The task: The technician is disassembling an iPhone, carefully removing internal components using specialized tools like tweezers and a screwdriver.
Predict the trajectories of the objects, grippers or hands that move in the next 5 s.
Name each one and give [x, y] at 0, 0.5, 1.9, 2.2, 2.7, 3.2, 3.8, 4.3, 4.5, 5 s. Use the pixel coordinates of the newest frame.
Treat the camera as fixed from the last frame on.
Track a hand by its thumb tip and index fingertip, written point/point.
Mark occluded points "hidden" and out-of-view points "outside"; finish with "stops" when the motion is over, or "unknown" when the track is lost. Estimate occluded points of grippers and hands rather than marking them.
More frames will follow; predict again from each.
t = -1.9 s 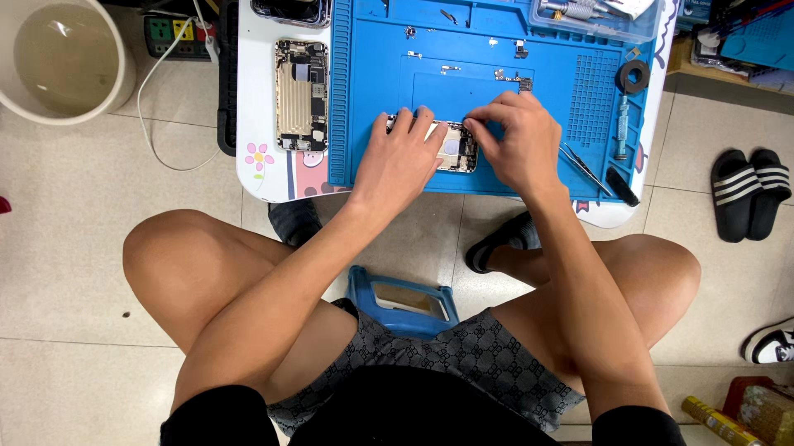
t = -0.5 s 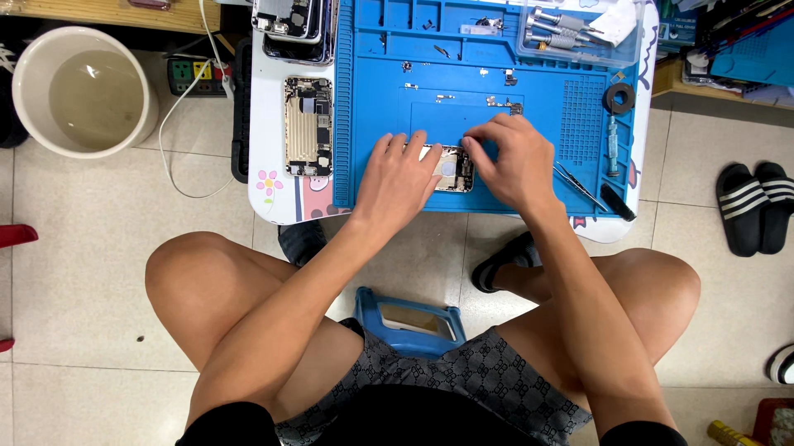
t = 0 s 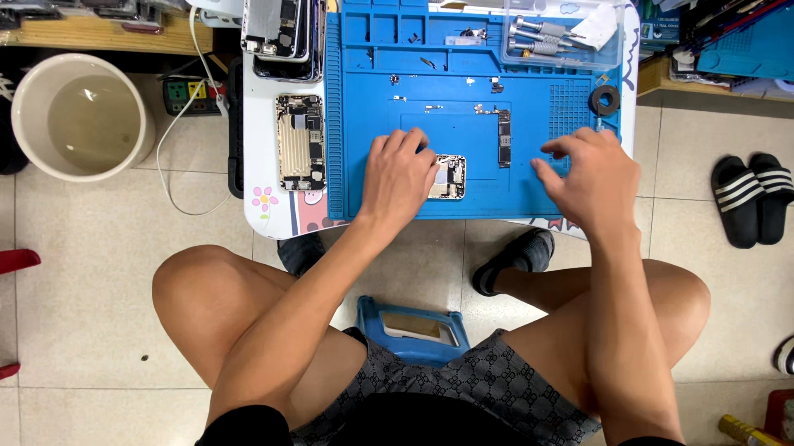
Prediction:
dark metal tweezers: [562, 186] [557, 182] [485, 158] [486, 158] [485, 156] [487, 156] [485, 156] [489, 156] [486, 158] [480, 159]
left hand: [435, 166]/[429, 165] [427, 161]/[427, 159] [441, 156]/[437, 158] [438, 156]/[435, 159] [428, 154]/[430, 160] [432, 156]/[430, 159] [419, 153]/[420, 161] [428, 152]/[429, 162] stops
right hand: [535, 160]/[546, 153] [548, 184]/[553, 180] [481, 161]/[479, 156] [482, 161]/[479, 156] [480, 158]/[478, 155] [481, 159]/[478, 155] [481, 156]/[478, 156] [483, 156]/[482, 152] [478, 157]/[474, 155] [473, 157]/[473, 160]

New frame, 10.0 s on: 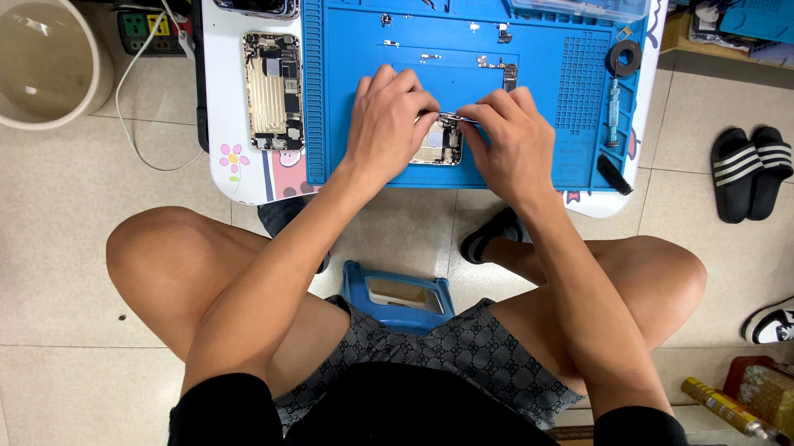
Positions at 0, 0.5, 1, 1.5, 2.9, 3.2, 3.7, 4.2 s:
dark metal tweezers: [473, 120] [487, 119] [488, 121] [485, 120] [482, 120] [513, 106] [571, 116] [560, 141]
left hand: [440, 114]/[436, 110] [440, 112]/[438, 110] [438, 114]/[437, 110] [438, 114]/[436, 111] [433, 119]/[435, 116] [433, 116]/[436, 112] [431, 114]/[436, 108] [449, 82]/[449, 83]
right hand: [460, 115]/[461, 113] [473, 117]/[475, 112] [476, 117]/[478, 110] [474, 117]/[475, 108] [475, 122]/[474, 115] [499, 107]/[499, 95] [566, 112]/[572, 102] [583, 113]/[581, 109]

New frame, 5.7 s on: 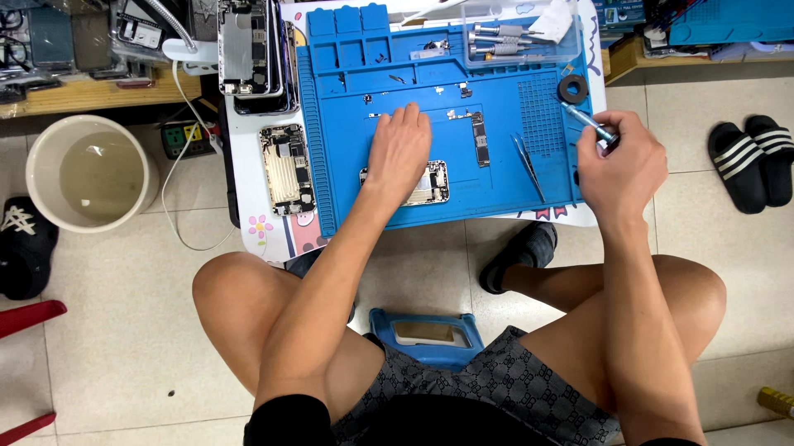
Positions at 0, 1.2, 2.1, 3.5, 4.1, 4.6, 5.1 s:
light blue precision screwdriver: [591, 124] [477, 162] [477, 162] [492, 157] [490, 157] [493, 152] [521, 142]
left hand: [408, 132]/[418, 138] [416, 158]/[431, 161] [426, 162]/[437, 160] [438, 170]/[437, 169] [437, 169]/[436, 168] [443, 176]/[428, 150] [398, 211]/[400, 161]
right hand: [593, 128]/[597, 122] [466, 159]/[466, 158] [459, 158]/[458, 156] [483, 153]/[479, 158] [480, 152]/[478, 157] [487, 145]/[483, 150] [522, 133]/[513, 139]

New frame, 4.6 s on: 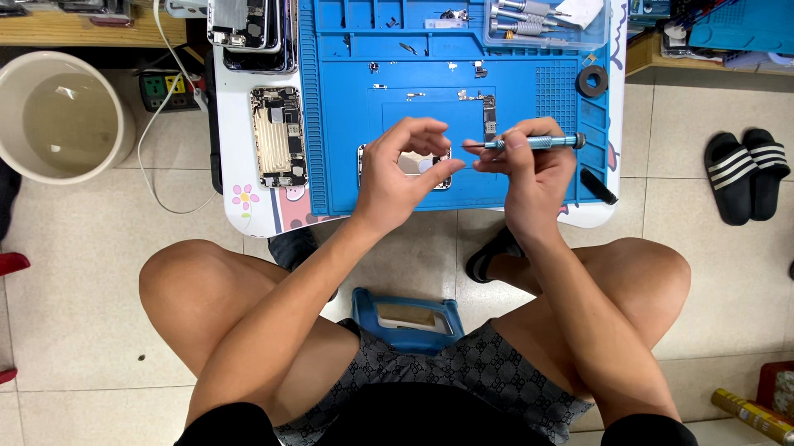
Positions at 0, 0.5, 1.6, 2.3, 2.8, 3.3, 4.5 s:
opened iPhone housing without logic board: [406, 167] [409, 167] [433, 138] [440, 133] [434, 146] [440, 141] [421, 145]
light blue precision screwdriver: [531, 142] [560, 133] [503, 163] [508, 137] [494, 137] [530, 115] [459, 136]
left hand: [460, 161]/[447, 130] [401, 193]/[409, 138] [449, 144]/[434, 142] [388, 134]/[370, 118] [400, 158]/[400, 166] [396, 154]/[394, 166] [409, 156]/[404, 162]
right hand: [513, 132]/[506, 137] [553, 123]/[539, 128] [467, 157]/[487, 147] [483, 134]/[495, 131] [473, 136]/[478, 136] [513, 116]/[508, 92] [437, 134]/[443, 135]

